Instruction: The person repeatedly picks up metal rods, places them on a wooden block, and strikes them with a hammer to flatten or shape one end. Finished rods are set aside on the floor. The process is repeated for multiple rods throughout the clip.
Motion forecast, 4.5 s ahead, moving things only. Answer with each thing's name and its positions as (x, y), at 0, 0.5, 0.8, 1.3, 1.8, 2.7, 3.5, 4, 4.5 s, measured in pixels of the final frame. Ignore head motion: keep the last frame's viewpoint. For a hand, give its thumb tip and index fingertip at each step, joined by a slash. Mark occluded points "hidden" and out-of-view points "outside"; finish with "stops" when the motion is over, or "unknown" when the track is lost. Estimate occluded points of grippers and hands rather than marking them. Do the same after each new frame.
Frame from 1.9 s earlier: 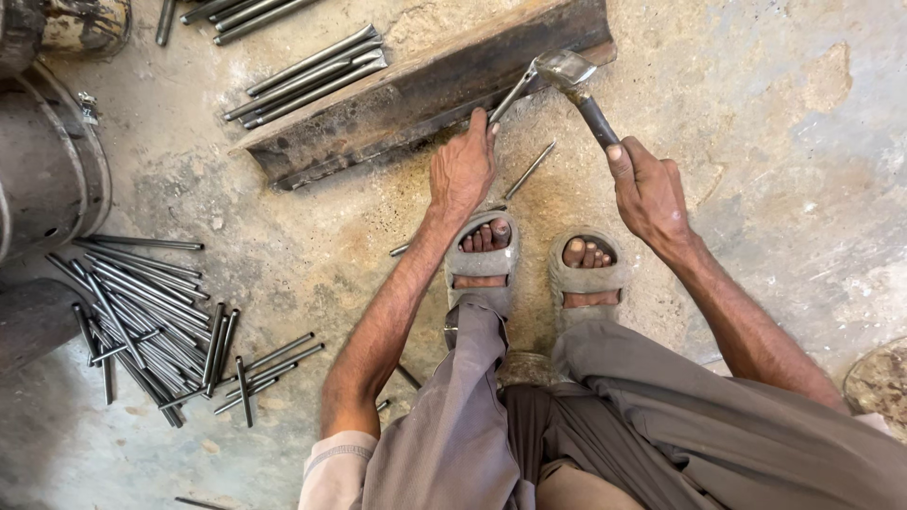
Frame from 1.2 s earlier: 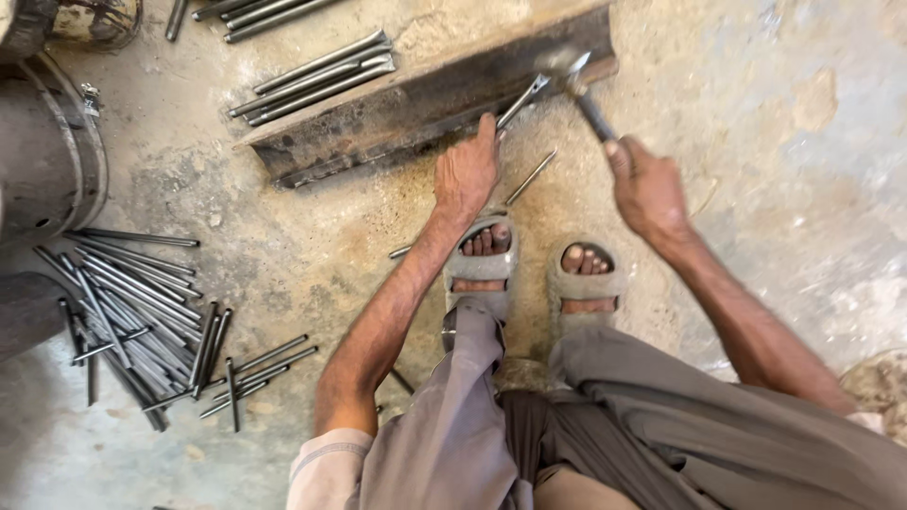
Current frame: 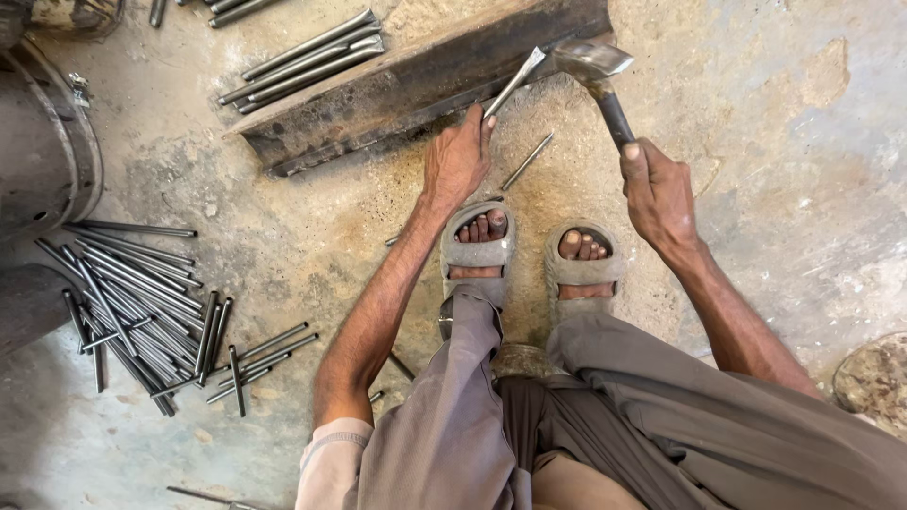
metal hammer with dark handle: (612, 113) (650, 102) (618, 96) (575, 107) (660, 145) (634, 164) (646, 161) (648, 158) (652, 156)
steel rod with flattened end: (502, 98) (502, 96) (505, 96) (502, 97) (517, 110) outside outside hidden hidden
left hand: (488, 120)/(480, 118) (491, 121)/(480, 113) (494, 122)/(482, 117) (493, 120)/(480, 102) (495, 146)/(506, 170) outside (412, 27)/(405, 22) (498, 69)/(525, 43) (526, 90)/(517, 68)
right hand: (629, 148)/(623, 181) (648, 134)/(632, 140) (617, 127)/(616, 142) (600, 150)/(610, 167) (652, 178)/(674, 186) outside (632, 190)/(660, 182) (637, 188)/(660, 174) (645, 183)/(662, 173)

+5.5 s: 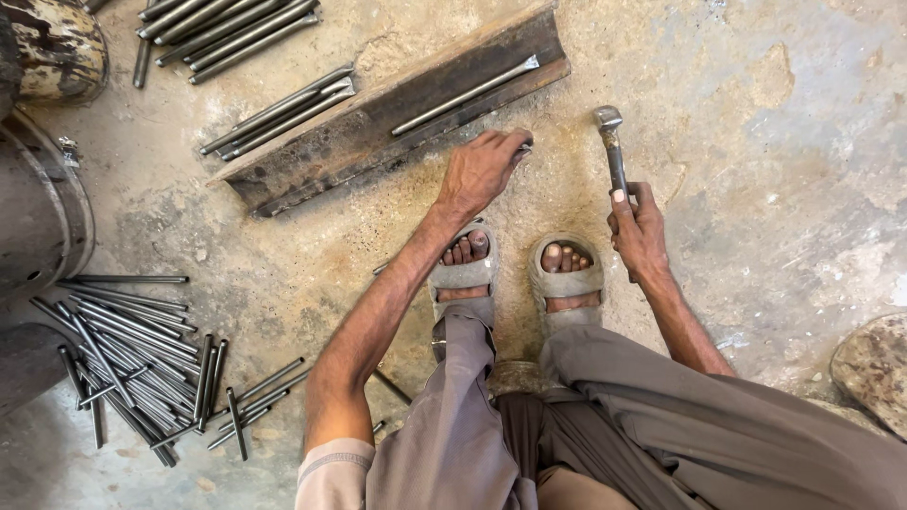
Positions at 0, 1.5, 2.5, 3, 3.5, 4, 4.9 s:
metal hammer with dark handle: (616, 170) (627, 166) (692, 46) (741, 58) (618, 67) (651, 43) (683, 104)
thin pointed metal punch: (523, 147) (514, 51) (545, 42) (545, 37) (546, 36) (545, 42) (546, 109)
left hand: (523, 152)/(528, 134) (508, 67)/(511, 37) (517, 56)/(541, 28) (519, 52)/(542, 22) (518, 55)/(541, 22) (520, 57)/(544, 17) (538, 117)/(536, 100)
right hand: (616, 193)/(617, 196) (626, 194)/(624, 200) (680, 104)/(676, 128) (697, 105)/(693, 86) (659, 90)/(660, 102) (653, 95)/(659, 117) (682, 136)/(663, 172)

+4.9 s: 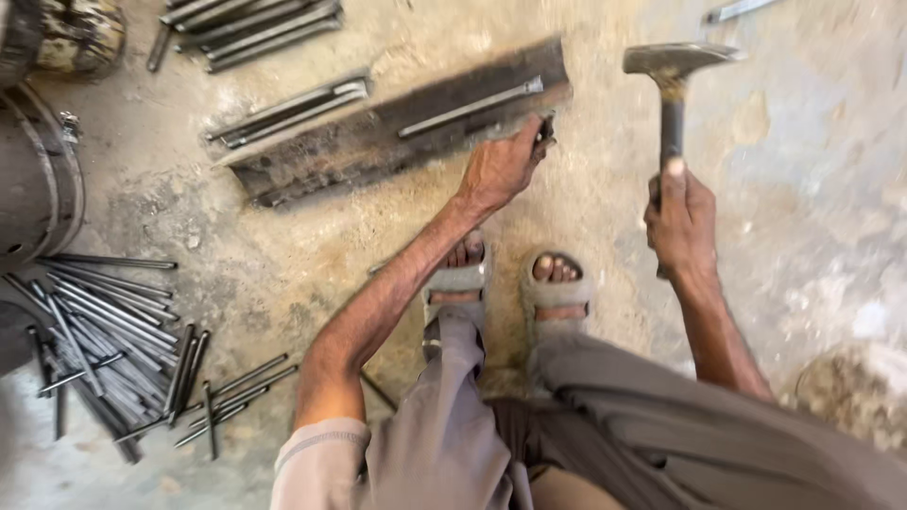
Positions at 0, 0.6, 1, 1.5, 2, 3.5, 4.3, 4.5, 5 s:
metal hammer with dark handle: (672, 135) (610, 177) (610, 173) (583, 159) (569, 159) (593, 162) (588, 142) (645, 175) (561, 153)
steel rod with flattened end: (472, 109) (478, 110) (508, 135) (493, 146) (498, 149) (495, 141) stops
thin pointed metal punch: (546, 129) (510, 147) stops
left hand: (535, 137)/(535, 121) (462, 125)/(450, 101) (491, 164)/(488, 156) (482, 167)/(476, 153) (490, 167)/(485, 155) (486, 166)/(476, 154) (482, 161)/(477, 155) (483, 161)/(479, 159) (484, 154)/(481, 151)
right hand: (670, 163)/(650, 196) (614, 206)/(604, 233) (615, 200)/(609, 224) (594, 180)/(604, 195) (585, 180)/(593, 196) (599, 187)/(598, 206) (600, 172)/(598, 189) (617, 180)/(609, 181) (581, 176)/(588, 185)

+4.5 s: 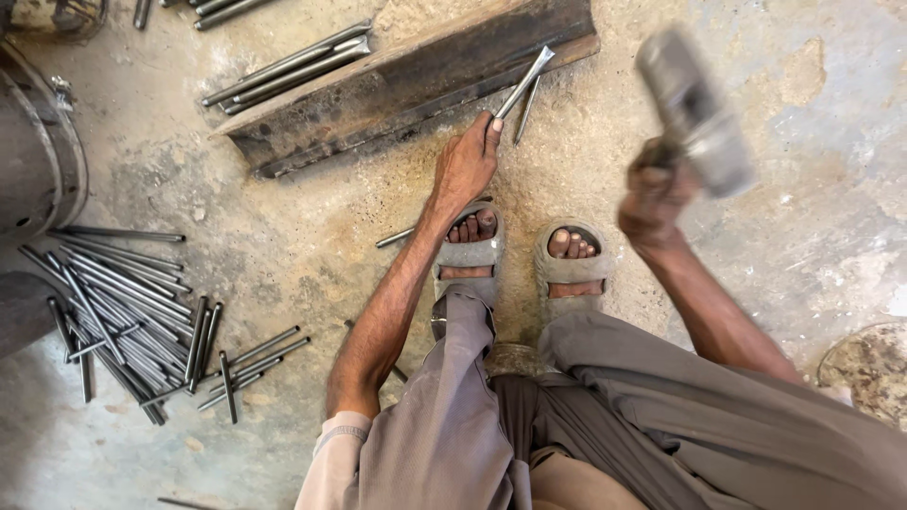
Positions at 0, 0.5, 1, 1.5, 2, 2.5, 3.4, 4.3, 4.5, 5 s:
metal hammer with dark handle: (675, 142) (582, 116) (637, 110) (600, 133) (607, 145) (607, 145) (611, 138) (613, 137) (615, 135) (609, 128)
steel rod with flattened end: (510, 102) (509, 100) (517, 101) (538, 120) (734, 8) outside outside hidden hidden hidden
steel rod with flattened end: hidden hidden hidden hidden hidden hidden outside (491, 63) stops
left hand: (497, 125)/(492, 123) (498, 117)/(494, 113) (497, 128)/(504, 150) (513, 140)/(525, 175) (493, 168)/(503, 198) (365, 36)/(365, 41) (303, 13)/outside (471, 77)/(484, 52) (464, 80)/(474, 58) (455, 82)/(472, 61)
right hand: (643, 147)/(634, 147) (603, 141)/(610, 151) (639, 139)/(633, 156) (595, 170)/(604, 151) outside/(741, 1) (642, 120)/(666, 126) (621, 177)/(643, 166) (613, 172)/(636, 167) (602, 155)/(617, 152) (519, 129)/(536, 120)

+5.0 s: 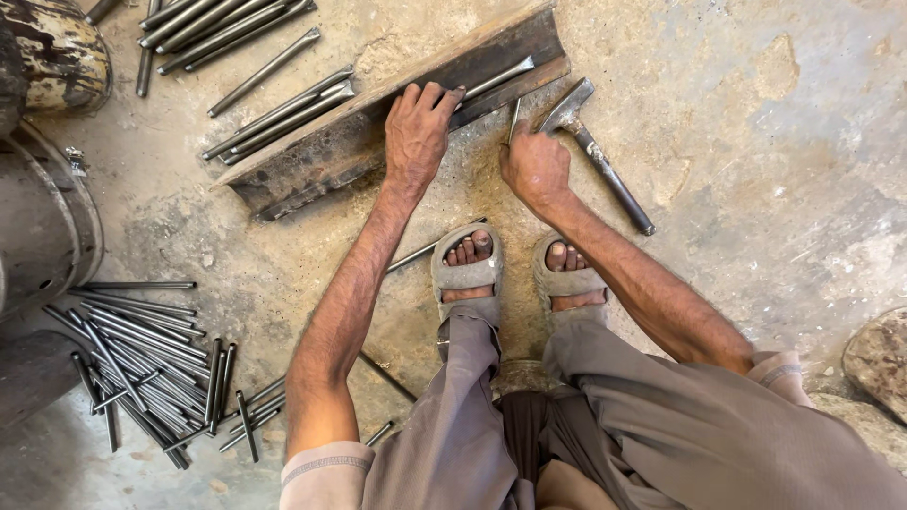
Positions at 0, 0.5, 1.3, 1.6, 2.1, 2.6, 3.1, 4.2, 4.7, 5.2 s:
metal hammer with dark handle: (598, 159) (598, 159) (593, 151) (602, 141) (599, 78) (599, 92) (600, 93) (596, 82) (703, 63) (586, 83)
thin pointed metal punch: (513, 127) (547, 141) (507, 52) (511, 55) (524, 50) (520, 47) (528, 56) (529, 47) (527, 55) (521, 53)
left hand: (442, 111)/(456, 90) (499, 125)/(489, 94) (506, 69)/(505, 39) (502, 71)/(507, 46) (506, 66)/(522, 39) (508, 61)/(515, 16) (509, 68)/(528, 28) (510, 56)/(533, 19) (510, 63)/(532, 31) (507, 64)/(530, 23)
right hand: (510, 147)/(526, 137) (552, 143)/(560, 136) (603, 183)/(623, 175) (618, 170)/(619, 179) (638, 107)/(637, 159) (637, 114)/(637, 165) (647, 119)/(644, 169) (652, 100)/(645, 133) (696, 89)/(670, 139) (635, 105)/(646, 144)

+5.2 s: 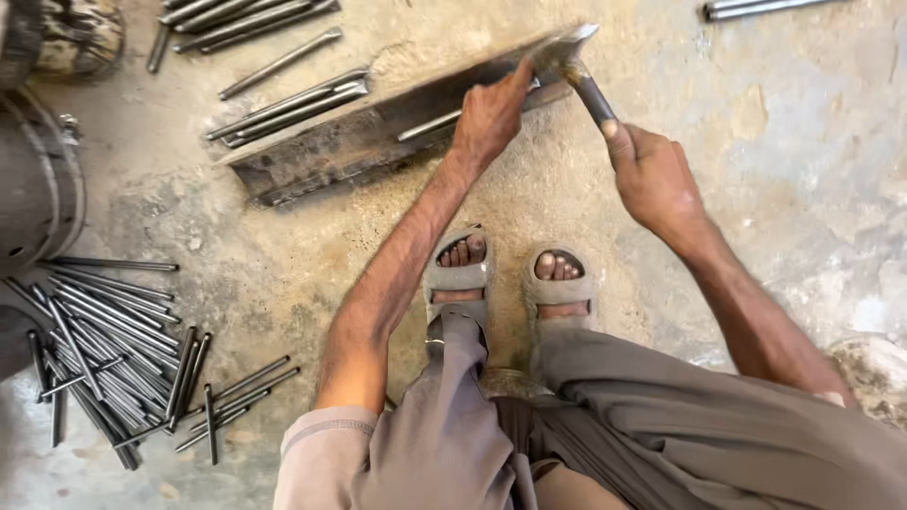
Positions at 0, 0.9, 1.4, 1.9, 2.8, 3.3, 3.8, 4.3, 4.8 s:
metal hammer with dark handle: (594, 99) (633, 182) (592, 180) (572, 153) (623, 139) (592, 151) (578, 151) (601, 135) (610, 166)
steel rod with flattened end: (465, 112) (465, 112) (471, 115) (475, 146) stops
thin pointed metal punch: (533, 71) (560, 145) stops
left hand: (509, 88)/(534, 53) (512, 158)/(504, 129) (453, 133)/(442, 114) (458, 168)/(454, 167) (458, 164)/(457, 162) (458, 163)/(456, 163) (468, 165)/(455, 158) (468, 165)/(460, 167) (470, 163)/(463, 164)
right hand: (626, 134)/(634, 171) (640, 206)/(622, 233) (605, 201)/(596, 237) (583, 177)/(586, 201) (600, 173)/(586, 185) (585, 169)/(575, 176) (592, 178)/(586, 205) (601, 172)/(588, 187) (594, 172)/(583, 182)

